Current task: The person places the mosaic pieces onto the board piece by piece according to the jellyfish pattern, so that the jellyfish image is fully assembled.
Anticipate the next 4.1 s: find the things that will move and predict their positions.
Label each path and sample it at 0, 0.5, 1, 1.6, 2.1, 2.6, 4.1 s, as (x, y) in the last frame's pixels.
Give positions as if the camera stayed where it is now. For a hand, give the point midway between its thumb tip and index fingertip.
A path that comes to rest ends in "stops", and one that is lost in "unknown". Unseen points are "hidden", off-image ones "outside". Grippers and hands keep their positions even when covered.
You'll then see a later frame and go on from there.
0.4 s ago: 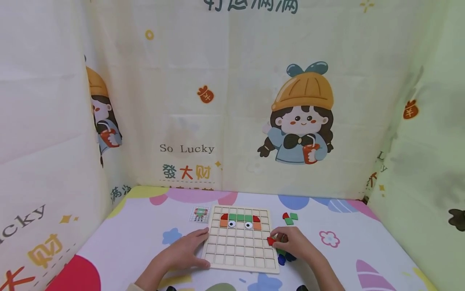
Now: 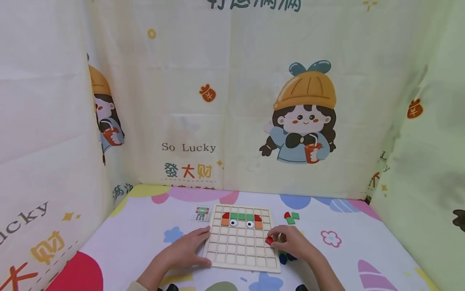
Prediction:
red quarter-circle tile: (269, 240) (267, 241) (266, 236) (261, 235) stops
right hand: (269, 243) (266, 244) (266, 239) (262, 236) (259, 234) (258, 233) (289, 243)

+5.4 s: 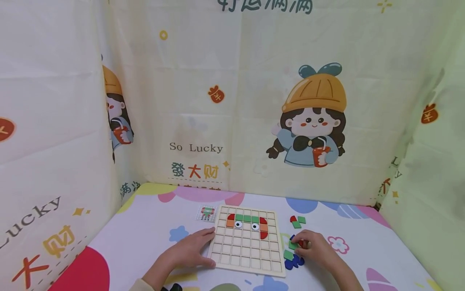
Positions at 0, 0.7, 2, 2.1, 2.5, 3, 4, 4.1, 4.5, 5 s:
green square tile: (293, 245) (286, 242) (259, 236) (259, 236) (255, 235) stops
right hand: (293, 251) (286, 244) (260, 239) (259, 239) (255, 239) (257, 238) (287, 254) stops

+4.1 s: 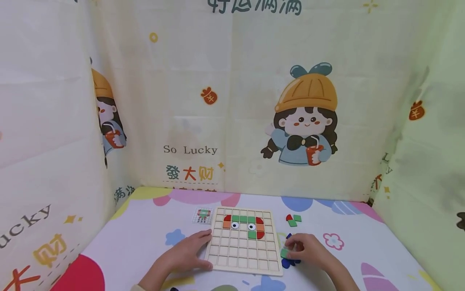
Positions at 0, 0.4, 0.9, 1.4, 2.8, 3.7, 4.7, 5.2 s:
green square tile: (284, 252) (285, 253) (285, 251) (285, 251) (266, 238) (250, 233) (243, 235) (243, 234)
right hand: (285, 254) (285, 257) (285, 254) (284, 255) (267, 243) (251, 237) (242, 238) (245, 236)

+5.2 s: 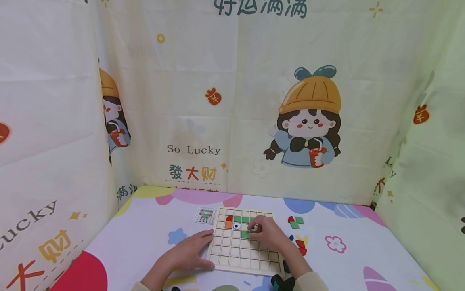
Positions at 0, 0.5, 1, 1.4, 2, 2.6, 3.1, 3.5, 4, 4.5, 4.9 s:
green square tile: (294, 226) (294, 226) (294, 225) (293, 224) (295, 225) (293, 228) (290, 229) (279, 227) (261, 226) (245, 230) (238, 233)
right hand: (247, 236) (263, 230) (278, 229) (286, 227) (293, 230) (294, 232) (291, 232) (279, 229) (260, 229) (246, 234) (239, 237)

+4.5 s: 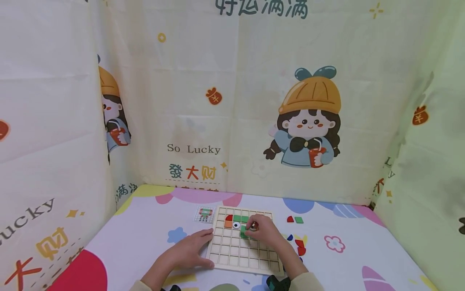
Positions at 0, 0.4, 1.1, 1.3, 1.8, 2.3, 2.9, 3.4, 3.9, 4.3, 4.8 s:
green square tile: (244, 229) (238, 232) stops
right hand: (245, 234) (239, 236) (235, 237) (235, 238) (244, 234) (265, 230) (287, 234) (294, 237) (297, 244) (297, 244) (292, 244)

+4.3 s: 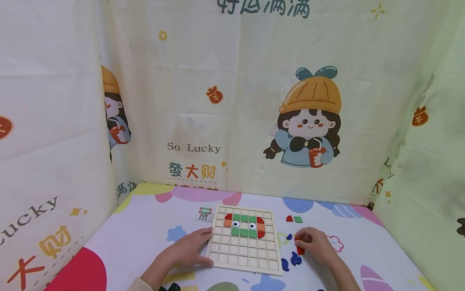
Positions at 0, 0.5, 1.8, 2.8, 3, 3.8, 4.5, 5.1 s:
red quarter-circle tile: (297, 242) (291, 241) (286, 243) (274, 236) (268, 234) (243, 231) (232, 230) (227, 230)
right hand: (296, 243) (291, 243) (284, 247) (276, 239) (270, 237) (245, 236) (232, 234) (227, 235)

